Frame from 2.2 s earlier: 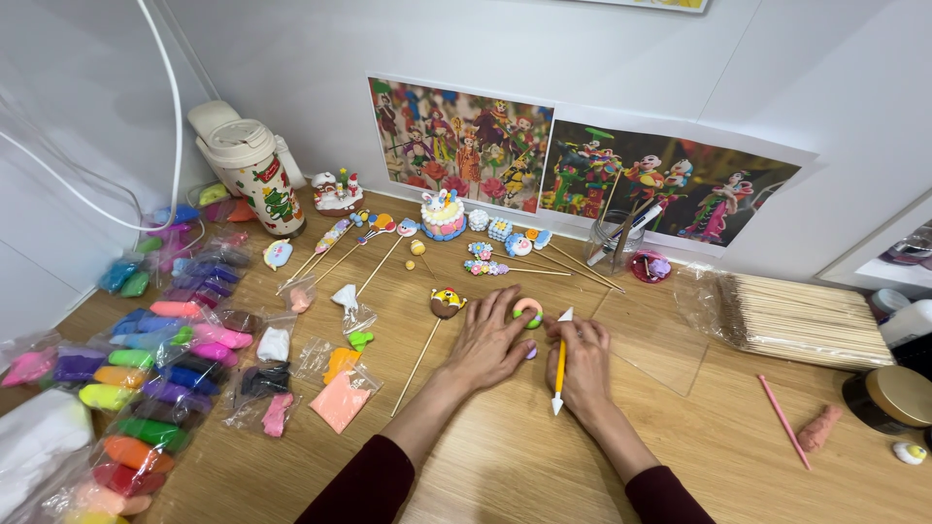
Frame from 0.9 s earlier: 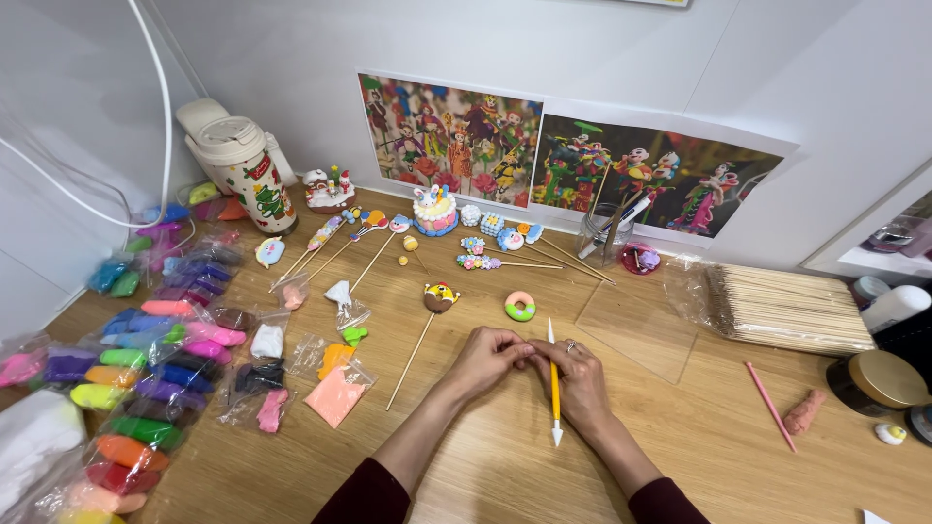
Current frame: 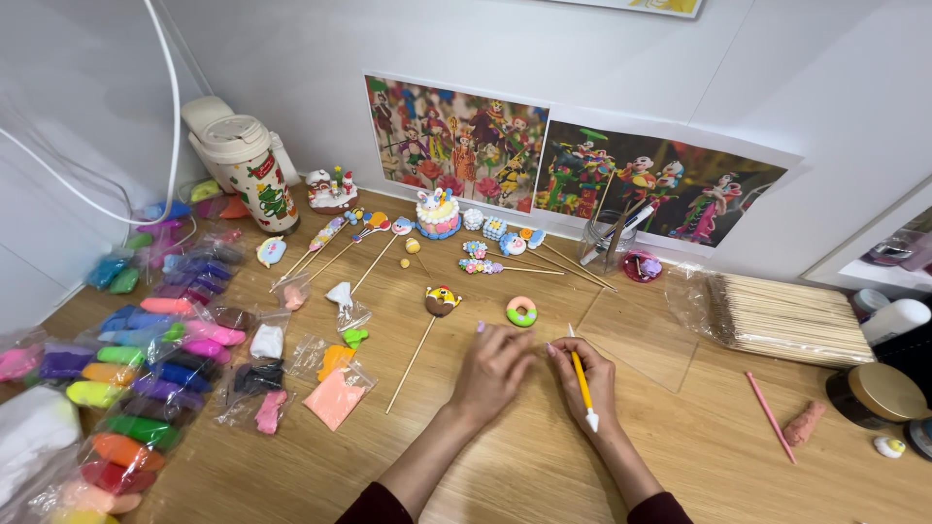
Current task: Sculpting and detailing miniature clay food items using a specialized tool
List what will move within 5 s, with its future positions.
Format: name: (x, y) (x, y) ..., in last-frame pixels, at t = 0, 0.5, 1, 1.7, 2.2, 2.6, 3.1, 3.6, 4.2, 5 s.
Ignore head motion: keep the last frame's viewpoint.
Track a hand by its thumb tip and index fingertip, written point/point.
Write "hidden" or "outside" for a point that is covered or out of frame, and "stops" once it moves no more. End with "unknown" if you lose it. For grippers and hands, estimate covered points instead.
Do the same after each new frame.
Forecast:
yellow sculpting tool with white tips: (582, 380) (586, 382) (592, 381) (600, 391) (579, 390) (489, 367) (610, 377) (712, 379) (712, 368) (707, 383)
clear acrylic plate: (642, 336) (642, 336) (642, 336) (642, 336) (642, 336) (642, 336) (642, 336) (642, 336) (642, 336) (601, 363)
left hand: (532, 355)/(538, 338) (542, 354)/(553, 344) (541, 350)/(550, 344) (570, 348)/(566, 355) (541, 353)/(537, 361) (436, 369)/(437, 353) (562, 370)/(566, 367) (576, 359)/(567, 356) (562, 353)/(567, 349) (522, 338)/(531, 336)
right hand: (551, 349)/(549, 348) (546, 352)/(543, 351) (561, 349)/(553, 344) (572, 361)/(566, 345) (556, 361)/(553, 356) (484, 338)/(482, 332) (631, 374)/(624, 349) (707, 407)/(727, 440) (677, 384)/(697, 385) (596, 384)/(620, 321)

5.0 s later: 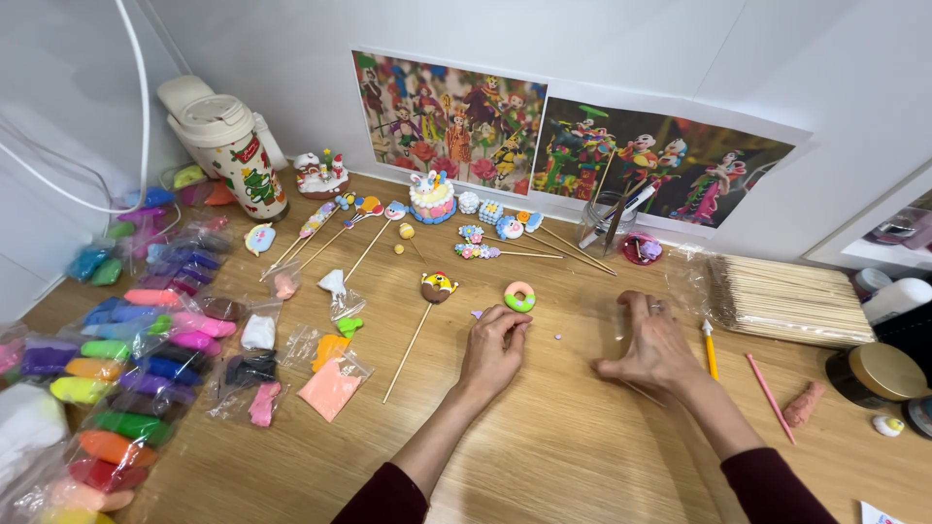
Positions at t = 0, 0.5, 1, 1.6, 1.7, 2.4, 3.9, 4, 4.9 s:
yellow sculpting tool with white tips: (712, 361) (712, 361) (712, 361) (712, 361) (712, 361) (712, 361) (712, 361) (712, 361) (667, 340)
clear acrylic plate: (604, 349) (589, 352) (604, 351) (592, 352) (594, 348) (601, 348) (629, 333) (633, 331) (636, 330)
left hand: (523, 326)/(532, 323) (520, 325)/(528, 321) (520, 325)/(529, 322) (520, 326)/(529, 323) (521, 326)/(529, 323) (521, 328)/(530, 325) (536, 340)/(545, 329) (548, 353)/(556, 337) (550, 357)/(551, 336)
right hand: (599, 370)/(623, 306) (582, 374)/(601, 317) (593, 372)/(611, 315) (585, 381)/(597, 324) (587, 375)/(601, 321) (580, 375)/(601, 319) (603, 357)/(632, 305) (602, 350)/(637, 303) (622, 332)/(630, 334)

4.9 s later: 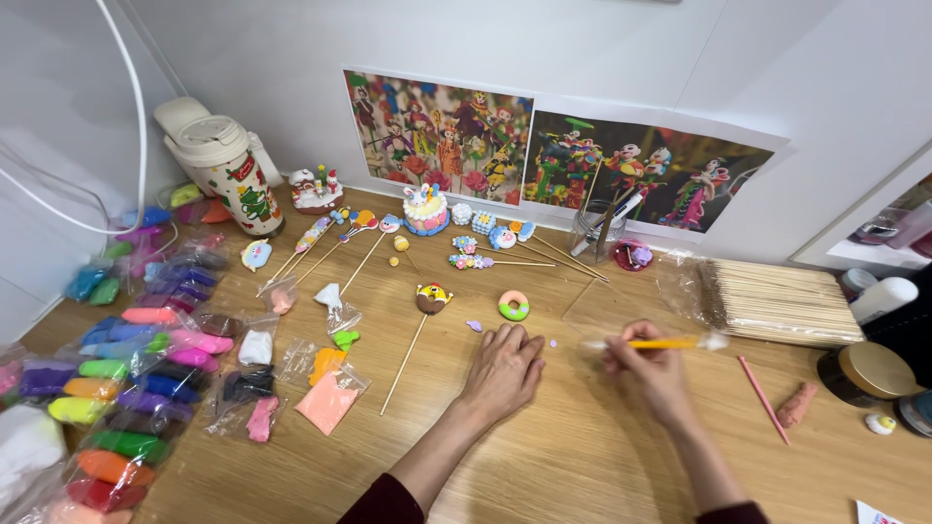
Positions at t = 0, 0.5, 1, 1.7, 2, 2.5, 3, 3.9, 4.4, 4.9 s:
yellow sculpting tool with white tips: (655, 344) (612, 330) (606, 334) (610, 331) (608, 331) (607, 332) (637, 334) (601, 318) (598, 319) (634, 326)
right hand: (613, 337)/(621, 338) (574, 335)/(571, 336) (571, 337)/(567, 340) (575, 332)/(570, 335) (574, 332)/(568, 334) (571, 336)/(566, 339) (597, 330)/(589, 328) (573, 333)/(564, 333) (573, 334)/(564, 336) (594, 334)/(593, 326)

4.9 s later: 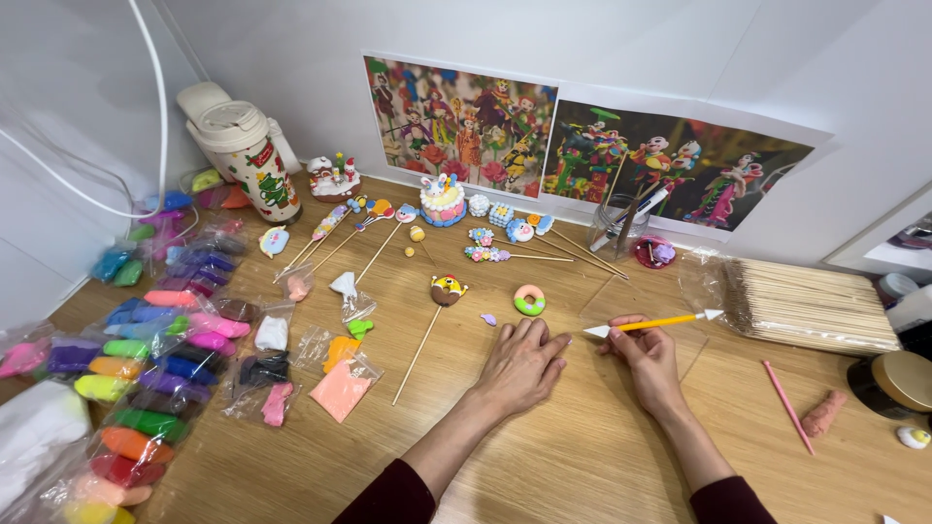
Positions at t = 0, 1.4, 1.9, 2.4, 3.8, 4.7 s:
yellow sculpting tool with white tips: (654, 323) (629, 335) (627, 329) (625, 330) (632, 330) (644, 342)
left hand: (563, 363)/(569, 341) (563, 362)/(562, 330) (563, 363)/(560, 331) (562, 363)/(558, 331) (570, 349)/(570, 338) (565, 336)/(567, 331)
right hand: (611, 330)/(610, 322) (590, 330)/(592, 339) (586, 326)/(586, 330) (585, 327)/(584, 329) (589, 328)/(590, 330) (608, 324)/(598, 315)

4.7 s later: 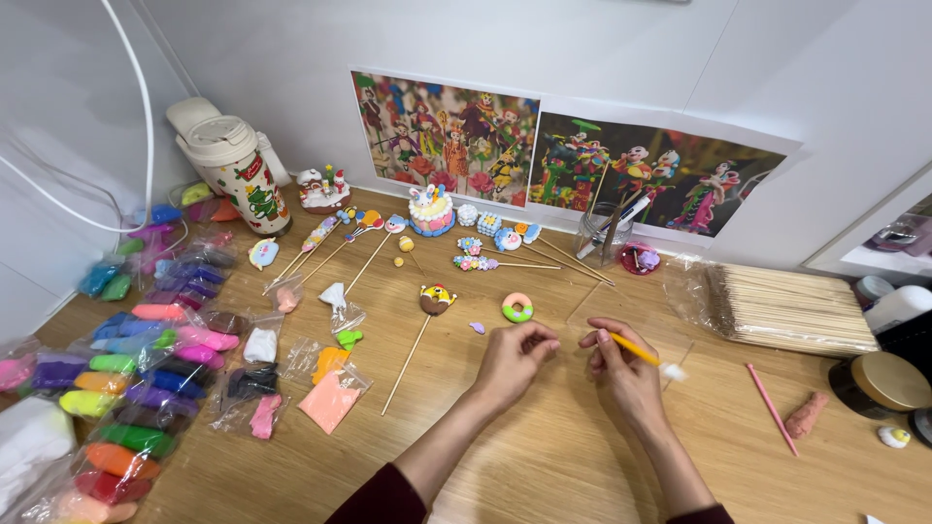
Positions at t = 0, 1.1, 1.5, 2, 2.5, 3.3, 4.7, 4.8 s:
yellow sculpting tool with white tips: (635, 349) (620, 346) (625, 339) (698, 340) (676, 364) (693, 367) (737, 357) (729, 357)
tiny lilac clay piece: hidden (555, 315) (561, 304) (562, 305) (569, 308) (571, 308) (579, 322) (580, 323)
left hand: (557, 345)/(559, 340) (557, 319)/(558, 303) (568, 316)/(564, 294) (558, 303)/(565, 304) (570, 310)/(569, 310) (569, 311)/(570, 311) (576, 318)/(579, 330) (578, 318)/(581, 330)
right hand: (599, 332)/(589, 323) (566, 316)/(561, 312) (568, 307)/(564, 301) (644, 302)/(630, 282) (603, 318)/(601, 315) (622, 317)/(620, 310) (650, 314)/(631, 293) (643, 317)/(622, 306)

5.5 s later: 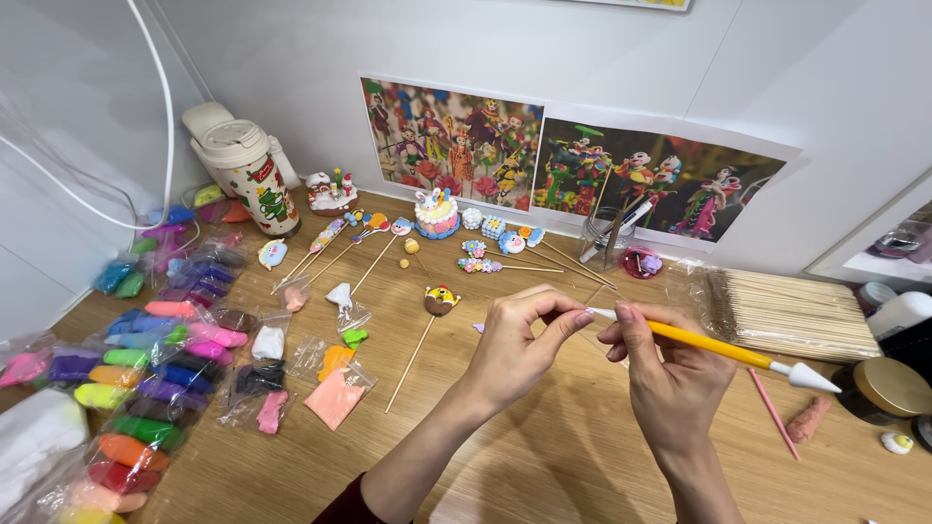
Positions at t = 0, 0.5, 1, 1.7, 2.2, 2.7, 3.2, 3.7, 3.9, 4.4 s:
yellow sculpting tool with white tips: (708, 344) (706, 349) (714, 351) (646, 358) (709, 333) (674, 330) (675, 330) (677, 329) stops
tiny lilac clay piece: (590, 311) (593, 312) (590, 311) (585, 309) (579, 305) (602, 319) (605, 321) (606, 325) (606, 330) (606, 340)
left hand: (590, 312)/(588, 320) (593, 315)/(591, 322) (589, 311)/(588, 322) (575, 301)/(590, 315) (574, 298)/(580, 306) (594, 309)/(605, 319) (598, 311)/(609, 322) (599, 314)/(607, 325) (601, 318)/(606, 329) (604, 331)/(605, 343)
right hand: (625, 309)/(620, 311) (628, 310)/(622, 315) (634, 310)/(628, 310) (592, 317)/(580, 299) (669, 324)/(659, 313) (654, 336)/(642, 322) (659, 334)/(649, 323) (656, 335)/(646, 323) (658, 336)/(652, 326) (661, 342)/(654, 332)

